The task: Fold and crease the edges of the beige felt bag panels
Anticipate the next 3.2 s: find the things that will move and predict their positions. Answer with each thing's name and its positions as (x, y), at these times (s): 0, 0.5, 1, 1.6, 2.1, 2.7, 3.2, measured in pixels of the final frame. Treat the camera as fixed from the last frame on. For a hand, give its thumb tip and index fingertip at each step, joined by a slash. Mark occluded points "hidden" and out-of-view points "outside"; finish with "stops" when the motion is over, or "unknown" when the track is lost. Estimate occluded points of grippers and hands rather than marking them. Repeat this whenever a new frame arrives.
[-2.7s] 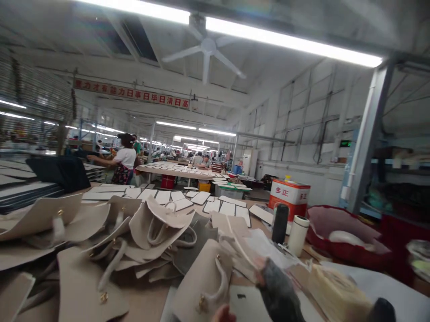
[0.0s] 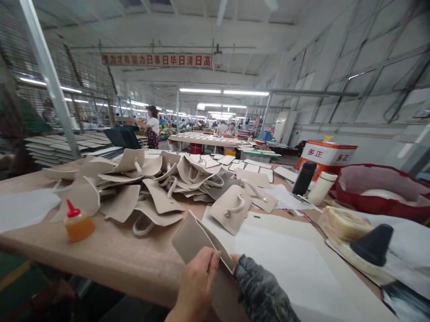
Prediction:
beige bag panel with handle: (208, 264) (234, 288) (235, 299) (224, 304) (227, 299) (231, 299) (237, 304)
left hand: (214, 251)/(216, 261) (192, 262)/(200, 257) (205, 275)/(215, 267) (214, 274)/(207, 289) (215, 267)/(208, 286) (213, 274)/(204, 291) (221, 276)/(228, 277)
right hand: (233, 290)/(223, 270) (255, 256)/(254, 260) (246, 260)/(245, 265) (248, 270)/(241, 265) (244, 260)/(232, 259) (242, 269)/(237, 250) (244, 261)/(244, 266)

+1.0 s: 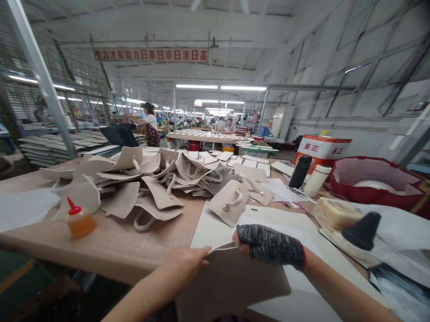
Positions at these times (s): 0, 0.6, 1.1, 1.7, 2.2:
beige bag panel with handle: (232, 282) (222, 287) (225, 282) (228, 282) (234, 286)
left hand: (205, 263)/(214, 256) (212, 262)/(206, 276) (214, 255)/(207, 272) (212, 261)/(203, 277) (219, 262)/(226, 263)
right hand: (242, 247)/(241, 252) (244, 256)/(238, 252) (240, 248)/(230, 247) (239, 256)/(234, 239) (240, 248)/(241, 253)

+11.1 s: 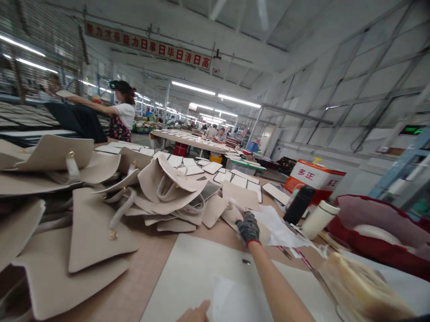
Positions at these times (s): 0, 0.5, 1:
beige bag panel with handle: (247, 224) (250, 272) outside

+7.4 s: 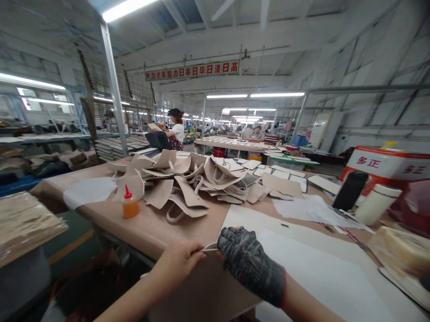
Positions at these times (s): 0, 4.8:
left hand: (202, 254)/(206, 260) (226, 241)/(223, 238)
right hand: (224, 248)/(223, 249) (260, 258)/(255, 249)

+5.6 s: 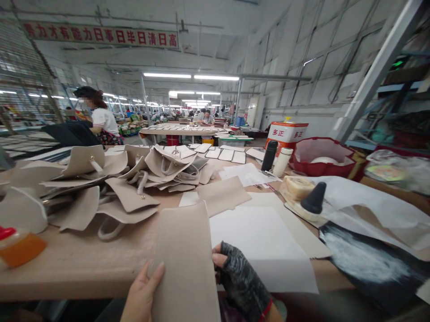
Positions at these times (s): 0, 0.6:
beige bag panel with handle: (185, 264) (183, 253)
left hand: (168, 263)/(164, 252) (196, 246)/(187, 260)
right hand: (213, 256)/(212, 260) (191, 254)/(196, 257)

